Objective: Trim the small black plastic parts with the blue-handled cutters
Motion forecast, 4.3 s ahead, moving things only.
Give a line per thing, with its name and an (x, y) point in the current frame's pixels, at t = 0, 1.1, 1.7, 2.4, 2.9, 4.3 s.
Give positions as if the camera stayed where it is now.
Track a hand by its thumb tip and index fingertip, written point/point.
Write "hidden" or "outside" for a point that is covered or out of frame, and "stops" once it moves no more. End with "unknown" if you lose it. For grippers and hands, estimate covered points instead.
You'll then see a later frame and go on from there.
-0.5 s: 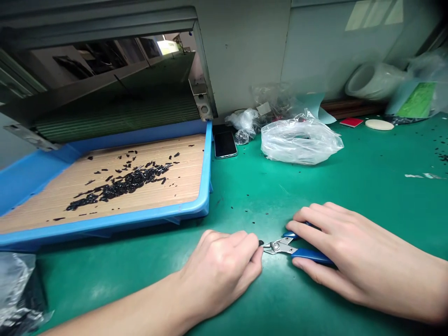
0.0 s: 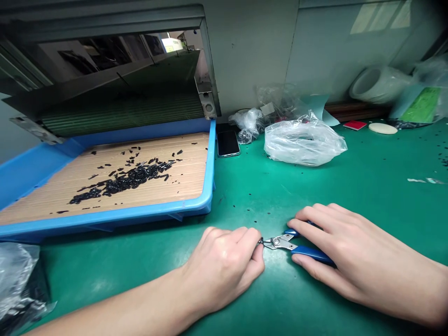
blue-handled cutters: (292, 244) (292, 248) (301, 215) (286, 244) hidden (282, 276)
small black plastic part: (261, 241) (262, 244) (269, 215) stops
left hand: (256, 247)/(260, 251) (254, 248)/(260, 253) (234, 243)/(251, 248) (231, 272)/(252, 274) (242, 286)/(256, 282) (245, 275)/(251, 276)
right hand: (297, 256)/(287, 228) (294, 258)/(291, 237) (304, 226)/(300, 209) (292, 257)/(282, 232) unknown

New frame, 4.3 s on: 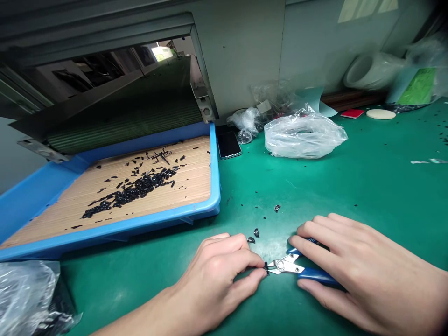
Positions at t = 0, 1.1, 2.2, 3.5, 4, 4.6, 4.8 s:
blue-handled cutters: (298, 266) (296, 264) (300, 226) (292, 259) (298, 239) (294, 255) (294, 257)
small black plastic part: (266, 267) (265, 266) (271, 226) stops
small black plastic part: (251, 240) (251, 240) (258, 250) (263, 259) (268, 234) (269, 227) (269, 227)
left hand: (261, 269)/(267, 270) (256, 270)/(262, 270) (249, 251)/(258, 250) (254, 263)/(264, 262) (234, 242)/(244, 237) (254, 282)/(271, 279) (259, 284)/(269, 274)
right hand: (303, 275)/(291, 249) (299, 274)/(312, 265) (303, 238)/(302, 219) (293, 271)/(297, 260) (299, 249)/(307, 241) (299, 267)/(295, 247) (298, 268)/(295, 249)

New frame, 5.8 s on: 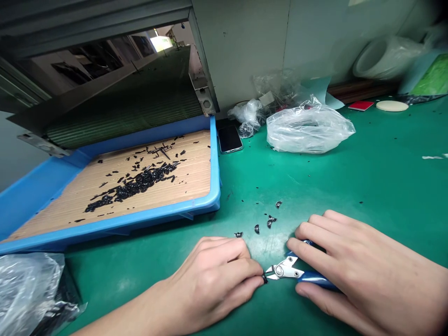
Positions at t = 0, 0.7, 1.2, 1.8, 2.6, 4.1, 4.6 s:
blue-handled cutters: (295, 269) (296, 271) (300, 259) (299, 251) (294, 250) (288, 261) (289, 259)
small black plastic part: (257, 229) (257, 229) (257, 228) (264, 249) (264, 249) (272, 227) (272, 227)
small black plastic part: (239, 234) (239, 234) hidden hidden hidden (258, 262) (259, 256)
small black plastic part: (265, 278) (266, 275) (268, 256) (276, 225) (276, 225) hidden hidden
left hand: (259, 280)/(264, 277) (257, 280)/(265, 276) (249, 252)/(263, 240) (252, 255)/(265, 251) (253, 259)/(267, 255) (253, 266)/(259, 262) (253, 260)/(265, 254)
right hand: (302, 278)/(293, 259) (295, 279)/(294, 262) (303, 270)/(306, 256) (301, 262)/(300, 239) (294, 258)/(293, 242) (290, 274)/(287, 253) (288, 271)/(308, 268)

